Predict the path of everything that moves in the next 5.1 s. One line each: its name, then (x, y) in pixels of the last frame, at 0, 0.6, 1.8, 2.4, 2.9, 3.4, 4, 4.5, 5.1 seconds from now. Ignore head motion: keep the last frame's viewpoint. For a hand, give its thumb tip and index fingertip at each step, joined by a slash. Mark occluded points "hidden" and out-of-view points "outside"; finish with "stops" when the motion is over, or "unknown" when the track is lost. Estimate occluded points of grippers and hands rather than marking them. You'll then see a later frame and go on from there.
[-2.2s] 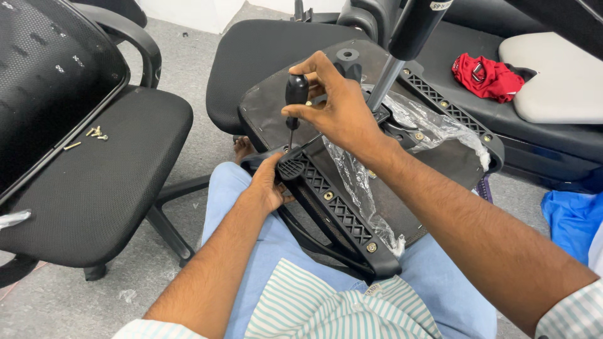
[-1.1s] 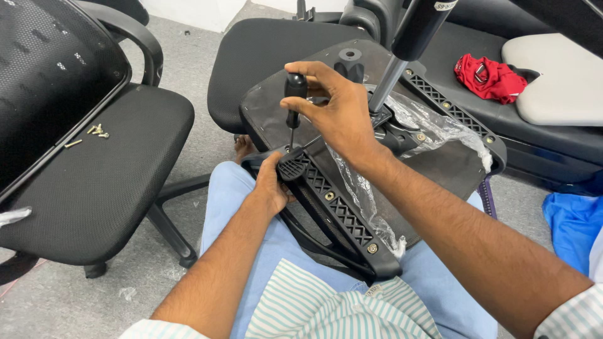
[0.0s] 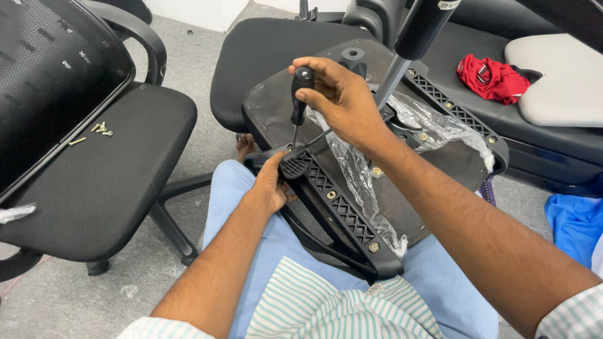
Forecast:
black-handled screwdriver: (301, 92) (291, 94) (314, 81) (311, 91) (302, 86) (295, 89) (295, 88) (303, 94) (354, 56)
left hand: (286, 151)/(297, 159) (286, 151)/(296, 160) (271, 148)/(296, 160) (288, 147)/(302, 158) (287, 145)/(301, 161) (285, 145)/(300, 157) (284, 144)/(301, 161) (287, 145)/(302, 162) (249, 154)/(249, 160)
right hand: (299, 95)/(295, 65) (285, 100)/(289, 71) (312, 75)/(323, 42) (307, 91)/(315, 64) (294, 92)/(302, 57) (289, 100)/(290, 60) (284, 97)/(293, 59) (292, 99)/(301, 58) (339, 54)/(352, 16)

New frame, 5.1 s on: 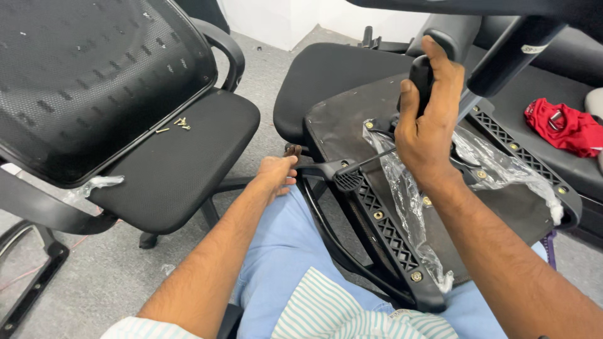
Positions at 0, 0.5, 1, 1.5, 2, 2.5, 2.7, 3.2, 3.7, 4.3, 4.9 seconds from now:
black-handled screwdriver: (420, 83) (380, 139) (380, 139) (378, 138) (397, 135) (429, 166) (447, 177) (444, 184) (408, 198) (395, 206) (396, 209)
brass screw: (162, 130) (162, 130) hidden hidden hidden (361, 148) (412, 171) (417, 180) (388, 203) (379, 205) (378, 207)
left hand: (294, 160)/(292, 165) (203, 158)/(200, 151) (169, 149)/(161, 127) (169, 142)/(159, 131) (194, 156)/(190, 160) (346, 141)/(349, 146) (390, 160)/(388, 165) (395, 183)/(398, 181) (370, 193)/(333, 198) (376, 197)/(363, 205) (376, 198)/(336, 205)
right hand: (406, 79)/(425, 47) (365, 146)/(376, 139) (363, 145)/(379, 153) (362, 143)/(378, 151) (376, 139)/(385, 133) (399, 172)/(403, 158) (414, 183)/(417, 169) (419, 183)/(419, 175) (392, 204)/(393, 195) (385, 212)/(388, 206) (385, 214)/(382, 204)

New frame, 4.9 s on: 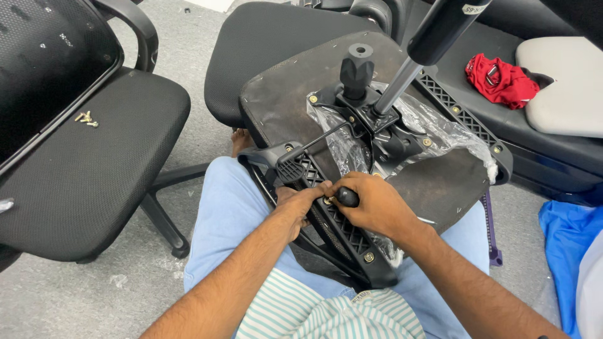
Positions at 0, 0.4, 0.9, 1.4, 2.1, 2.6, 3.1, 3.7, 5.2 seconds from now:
black-handled screwdriver: (348, 197) (345, 195) (343, 195) (344, 194) (342, 194) (367, 155) (368, 144) (381, 137) (348, 143)
left hand: (329, 185)/(292, 194) (325, 180)/(314, 193) (324, 180)/(308, 192) (325, 181)/(317, 192) (325, 180)/(319, 192) (321, 180)/(301, 189) (329, 186)/(322, 194) (325, 186)/(324, 193) (345, 170)/(338, 138)
right hand: (336, 204)/(333, 193) (338, 201)/(335, 195) (330, 199)/(340, 200) (330, 205)/(338, 200) (330, 203)/(333, 198) (359, 166)/(347, 128) (361, 165)/(364, 113) (364, 157)/(397, 97) (348, 160)/(356, 109)

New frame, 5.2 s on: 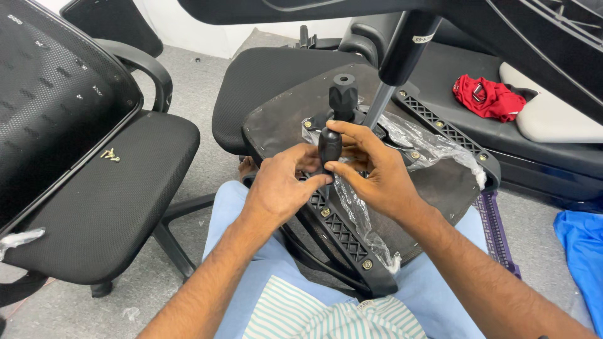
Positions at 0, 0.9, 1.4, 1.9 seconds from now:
left hand: (329, 178)/(322, 151) (338, 171)/(320, 160) (335, 186)/(325, 165) (336, 180)/(336, 161)
right hand: (329, 168)/(331, 125) (332, 156)/(331, 127) (316, 169)/(332, 138) (331, 171)/(328, 138)

